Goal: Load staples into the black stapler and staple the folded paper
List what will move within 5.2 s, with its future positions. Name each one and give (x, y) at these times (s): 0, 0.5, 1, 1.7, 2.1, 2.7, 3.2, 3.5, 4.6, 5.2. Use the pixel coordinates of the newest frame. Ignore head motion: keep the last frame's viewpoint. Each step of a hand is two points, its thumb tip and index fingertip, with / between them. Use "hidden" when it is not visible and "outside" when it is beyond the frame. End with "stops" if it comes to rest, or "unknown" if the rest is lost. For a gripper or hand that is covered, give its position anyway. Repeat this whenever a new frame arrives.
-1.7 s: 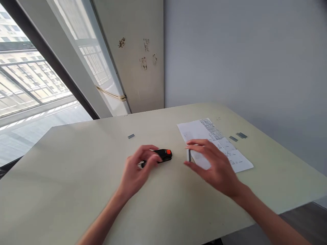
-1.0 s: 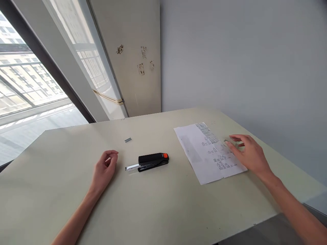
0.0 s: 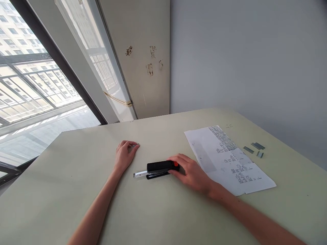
black stapler with orange button: (162, 168) (162, 168) (162, 168) (149, 155) (133, 142) (136, 146) stops
folded white paper with writing: (227, 159) (227, 159) (227, 159) (227, 159) (226, 159) (183, 203) (156, 210) (137, 228) (138, 222) (134, 215)
left hand: (139, 144)/(137, 146) (125, 149)/(140, 147) (135, 145)/(146, 146) (146, 161)/(142, 158) (132, 148)/(125, 147) (145, 189)/(140, 178) (154, 213)/(151, 195) (150, 207)/(147, 191) (153, 193)/(154, 179) (132, 169)/(129, 159)
right hand: (171, 170)/(167, 163) (171, 170)/(166, 164) (170, 171)/(167, 165) (182, 161)/(177, 152) (230, 179)/(223, 163) (194, 244)/(182, 216) outside/(157, 238) outside (198, 189)/(193, 190) (185, 165)/(183, 166)

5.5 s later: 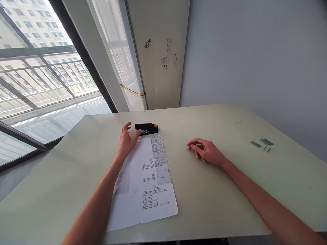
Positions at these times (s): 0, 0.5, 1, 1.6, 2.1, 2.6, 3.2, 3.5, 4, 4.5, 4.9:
black stapler with orange button: (147, 129) (147, 127) (177, 139) (196, 149) stops
silver staple strip: (147, 126) (147, 126) (147, 126) (147, 126) (147, 126) (147, 126) (152, 128) (169, 138) (174, 146) stops
left hand: (141, 130)/(133, 123) (142, 127)/(139, 124) (174, 136)/(172, 131) (187, 155)/(187, 143) (185, 153)/(184, 151) (173, 152)/(172, 152) (153, 127)/(150, 130) (168, 139)/(170, 143) (172, 146)/(174, 150) (170, 144)/(172, 144) (169, 144)/(171, 146)
right hand: (191, 145)/(188, 147) (190, 145)/(187, 148) (197, 134)/(193, 137) (202, 130)/(198, 135) (202, 131)/(198, 135) (198, 135)/(195, 139) (198, 136)/(194, 141) stops

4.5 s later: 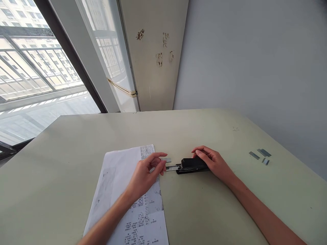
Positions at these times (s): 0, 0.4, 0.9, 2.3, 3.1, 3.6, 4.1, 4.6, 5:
silver staple strip: (168, 161) (169, 163) (172, 168) (171, 170) (157, 153) (165, 160) (169, 167) stops
left hand: (165, 161)/(168, 159) (165, 161)/(166, 162) (167, 167)/(170, 167) (171, 175)/(172, 174) (155, 151)/(159, 157) (165, 161)/(167, 160) (168, 169)/(170, 167) stops

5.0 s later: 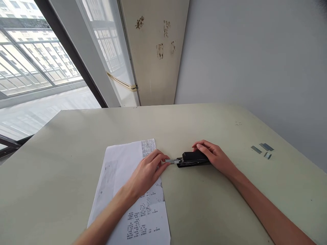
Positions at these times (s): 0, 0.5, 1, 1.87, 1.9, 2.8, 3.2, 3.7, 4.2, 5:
black stapler with orange button: (195, 159) (194, 159) (193, 167) (190, 168) (191, 168) (194, 168) (189, 172) (182, 173) stops
folded white paper with writing: (131, 189) (131, 189) (131, 189) (133, 195) (133, 194) (151, 195) (153, 197) (153, 198) stops
left hand: (168, 162)/(170, 162) (168, 165)/(169, 162) (180, 178)/(175, 173) (148, 144)/(144, 141) (146, 144)/(141, 141) (162, 151)/(161, 146) (180, 213)/(186, 184) unknown
right hand: (197, 145)/(193, 150) (197, 145)/(193, 150) (198, 145)/(191, 152) (191, 164)/(189, 162) (191, 164)/(189, 162) (195, 154)/(189, 155) (177, 153)/(173, 151) (170, 154)/(167, 154) (167, 157)/(167, 152) (170, 154)/(168, 151)

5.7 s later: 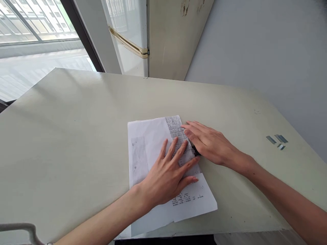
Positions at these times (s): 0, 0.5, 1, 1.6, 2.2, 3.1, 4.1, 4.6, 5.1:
black stapler with orange button: (197, 150) (197, 151) (197, 151) (197, 152) (213, 145) (212, 141) (212, 130) stops
folded white paper with writing: (166, 171) (166, 171) (166, 171) (166, 171) (166, 171) (166, 171) (138, 155) (136, 149) (137, 149)
right hand: (186, 132)/(181, 127) (186, 132)/(181, 128) (185, 132)/(181, 128) (184, 134)/(181, 128) (182, 134)/(179, 123) (216, 145)/(214, 137) (215, 136)/(215, 126) stops

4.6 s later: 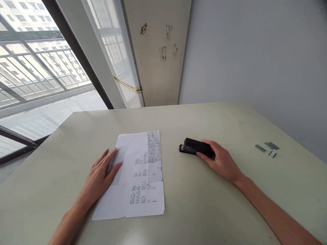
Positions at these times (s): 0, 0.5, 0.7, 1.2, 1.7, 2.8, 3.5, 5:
left hand: (120, 165)/(117, 151) (129, 156)/(124, 143) (127, 142)/(121, 134) (125, 142)/(122, 134) (126, 142)/(122, 134) (126, 143)/(124, 135) (125, 143)/(122, 133) (126, 178)/(125, 157)

